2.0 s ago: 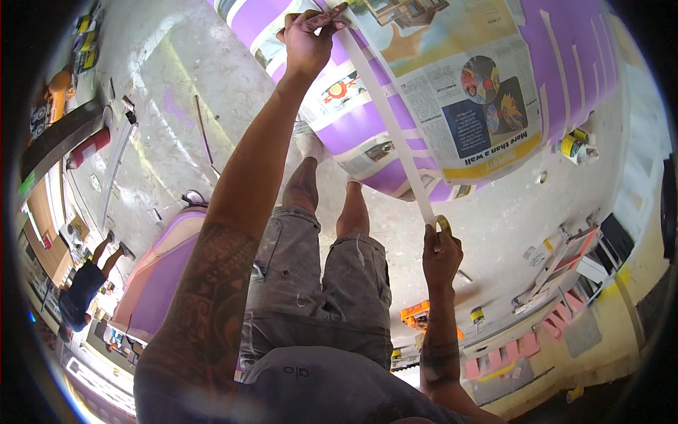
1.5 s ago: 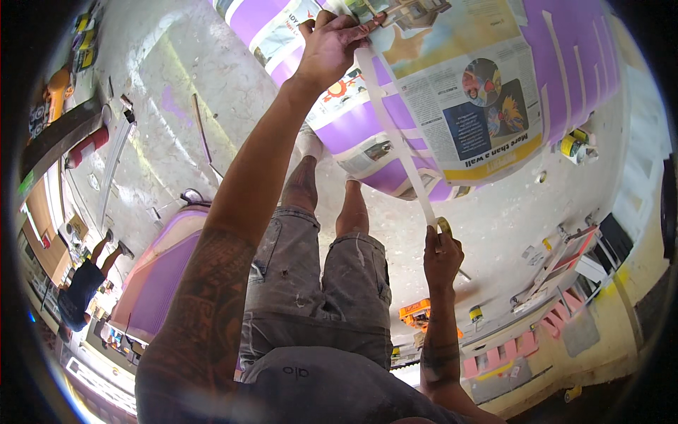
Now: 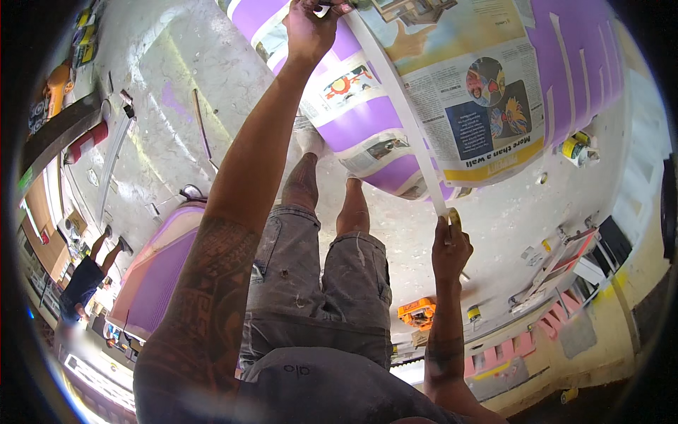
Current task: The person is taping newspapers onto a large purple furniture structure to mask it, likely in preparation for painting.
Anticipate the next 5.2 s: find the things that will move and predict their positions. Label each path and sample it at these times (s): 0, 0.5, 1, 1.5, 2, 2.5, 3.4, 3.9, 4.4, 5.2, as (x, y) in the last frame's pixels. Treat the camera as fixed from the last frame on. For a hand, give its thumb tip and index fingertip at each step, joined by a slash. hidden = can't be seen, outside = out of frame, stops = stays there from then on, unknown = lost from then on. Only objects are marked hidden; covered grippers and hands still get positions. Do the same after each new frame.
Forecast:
masking tape roll: (452, 219) (453, 207) (454, 200) (453, 202) (451, 207) (449, 206) (456, 194) (459, 189) (460, 187) (474, 187)
left hand: (346, 6)/(341, 5) (349, 7)/(345, 3) (342, 8)/(343, 3) (349, 5)/(341, 3) (351, 6)/(341, 3) (347, 7)/(345, 4) (348, 1)/outside (341, 11)/(333, 9) (445, 170)/(439, 135) (451, 161)/(442, 130)
right hand: (442, 220)/(443, 236) (444, 206)/(446, 211) (446, 197)/(452, 195) (445, 199)/(451, 197) (443, 206)/(448, 208) (440, 205)/(445, 206) (447, 189)/(452, 196) (450, 186)/(454, 197) (449, 179)/(454, 192) (457, 186)/(466, 191)

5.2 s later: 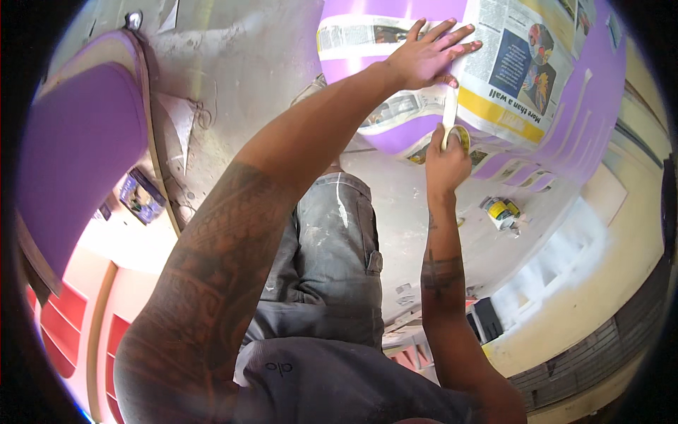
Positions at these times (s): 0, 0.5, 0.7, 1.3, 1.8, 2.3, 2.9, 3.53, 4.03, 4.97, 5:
masking tape roll: (457, 140) (456, 132) (456, 130) (456, 131) hidden hidden hidden (598, 75) hidden hidden hidden
left hand: (462, 87)/(482, 48) (447, 92)/(446, 43) (449, 103)/(457, 58) (451, 108)/(460, 64) (451, 110)/(455, 64) (475, 81)/(464, 32) outside (508, 119)/(492, 69) (539, 11)/outside (535, 14)/outside (534, 14)/outside
right hand: (439, 127)/(443, 142) (444, 119)/(446, 133) (445, 119)/(447, 131) (447, 117)/(446, 129) (441, 156)/(445, 167) (423, 228)/(422, 240) (423, 239)/(421, 251) (584, 59)/(589, 61) unknown

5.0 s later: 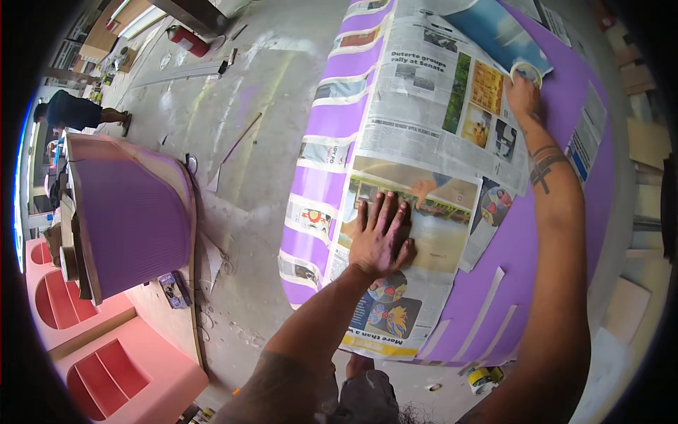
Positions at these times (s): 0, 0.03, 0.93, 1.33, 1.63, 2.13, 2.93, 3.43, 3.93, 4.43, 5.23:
masking tape roll: (525, 74) (528, 75) (462, 409) (458, 410) (489, 373) (516, 353) (503, 358) (501, 364) (539, 356) (544, 318) (451, 348)
newspaper sheet with blue skyscraper photo: (496, 32) (499, 33) (428, 360) (410, 357) (433, 322) (442, 320) (430, 330) (427, 339) (430, 340) (441, 318) (427, 338)
left hand: (408, 242)/(403, 204) (407, 242)/(402, 203) (380, 224)/(376, 201) (374, 357)/(348, 339) (381, 327)/(385, 309) (368, 319)/(385, 306) (357, 325)/(370, 321) (373, 334)/(371, 320) (371, 332)/(371, 319) (383, 331)/(386, 319) (353, 334)/(349, 319)
right hand: (507, 76)/(514, 78) (507, 75)/(515, 77) (433, 407)/(457, 394) (450, 401)/(460, 394) (489, 365)/(495, 360) (502, 347)/(510, 342) (491, 350)/(498, 349) (483, 356)/(499, 352) (528, 354)/(537, 340) (532, 316)/(542, 310) (435, 346)/(441, 340)

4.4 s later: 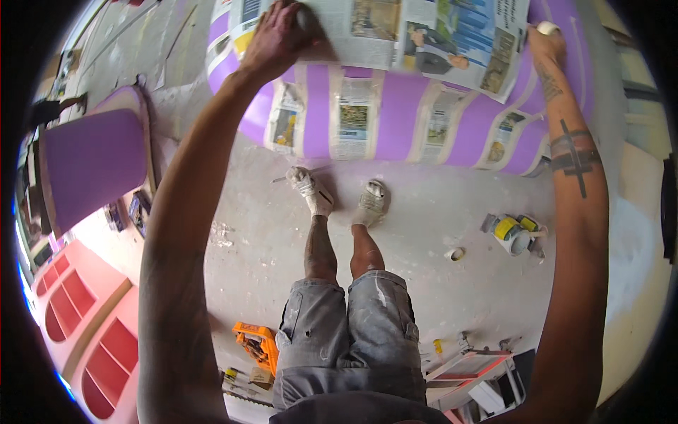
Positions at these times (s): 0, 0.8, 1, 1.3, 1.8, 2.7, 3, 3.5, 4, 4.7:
masking tape roll: (548, 31) (430, 36) (424, 33) (425, 35) (434, 38) (492, 54) (489, 46) (456, 64) (502, 71) (499, 68)
newspaper sheet with blue skyscraper photo: (400, 26) (381, 12) (377, 5) (382, 5) (385, 6) (391, 23) (383, 27) (379, 28) (383, 30) (379, 34)
left hand: (315, 38)/(304, 3) (264, 31)/(255, 13) (240, 44)/(230, 40) (257, 53)/(249, 52) (262, 57)/(251, 58) (256, 59)/(243, 55) (248, 63)/(266, 28) (244, 64)/(268, 28) (243, 55)/(260, 22) (248, 52)/(257, 16)
right hand: (529, 25)/(539, 25) (408, 53)/(406, 23) (404, 50)/(402, 23) (404, 52)/(403, 25) (414, 56)/(412, 29) (468, 71)/(466, 39) (471, 68)/(466, 41) (435, 88)/(436, 53) (479, 92)/(482, 61) (480, 90)/(478, 55)

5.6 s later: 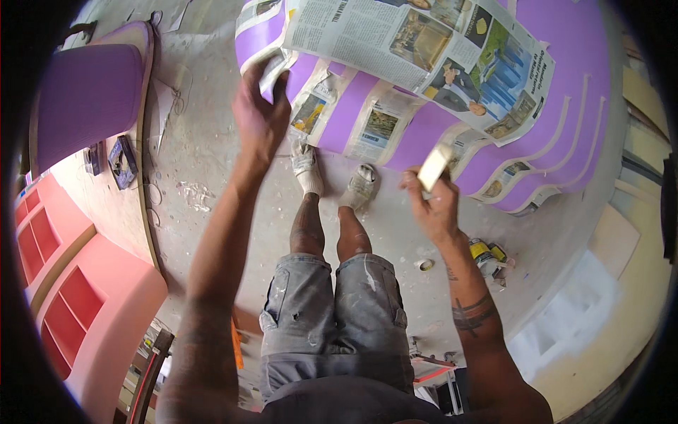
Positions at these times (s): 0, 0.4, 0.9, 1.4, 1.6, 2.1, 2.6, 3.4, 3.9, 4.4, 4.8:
masking tape roll: (435, 167) (361, 154) (306, 149) (357, 118) (380, 124) (391, 111) (399, 100) (394, 118) (402, 103) (409, 88) (409, 88)
left hand: (289, 73)/(286, 54) (349, 152)/(344, 126) (278, 139)/(281, 137) (270, 37)/(272, 40) (293, 40)/(292, 43) (300, 42)/(300, 45) (302, 40)/(301, 42) (321, 53)/(310, 38) (347, 63)/(306, 36) (354, 66)/(308, 41) (381, 66)/(309, 41)
right hand: (410, 177)/(411, 174) (346, 177)/(350, 173) (305, 178)/(307, 168) (336, 128)/(355, 141) (361, 129)/(375, 141) (375, 109)/(390, 123) (381, 96)/(398, 109) (370, 116)/(389, 132) (379, 105)/(399, 120) (395, 87)/(415, 97) (397, 91)/(417, 101)

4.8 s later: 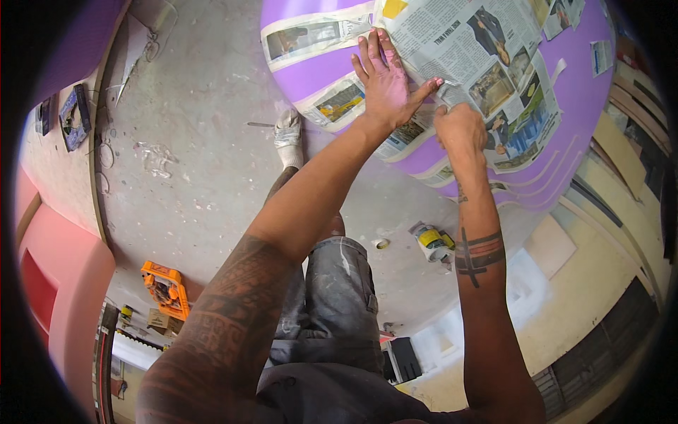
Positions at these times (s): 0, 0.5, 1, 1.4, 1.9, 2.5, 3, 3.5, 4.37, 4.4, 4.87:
masking tape roll: (449, 110) (442, 131) (455, 113) (452, 105) (454, 107) (454, 109) (482, 164) (498, 176) (495, 164) (495, 164) hidden
left hand: (441, 87)/(380, 30) (441, 89)/(375, 26) (439, 85)/(376, 21) (435, 83)/(379, 24) (436, 85)/(392, 24) (445, 92)/(398, 31) (431, 82)/(396, 41) (457, 105)/(448, 69) (478, 118)/(453, 81) (472, 118)/(448, 90) (531, 160)/(536, 140)
right hand: (439, 110)/(450, 122) (430, 124)/(439, 141) (444, 106)/(451, 122) (439, 104)/(447, 118) (443, 103)/(446, 126) (440, 102)/(444, 128) (468, 169)/(474, 173) (486, 175)/(491, 180) (482, 161)/(485, 168) (482, 161)/(485, 168) (475, 175)/(481, 163)

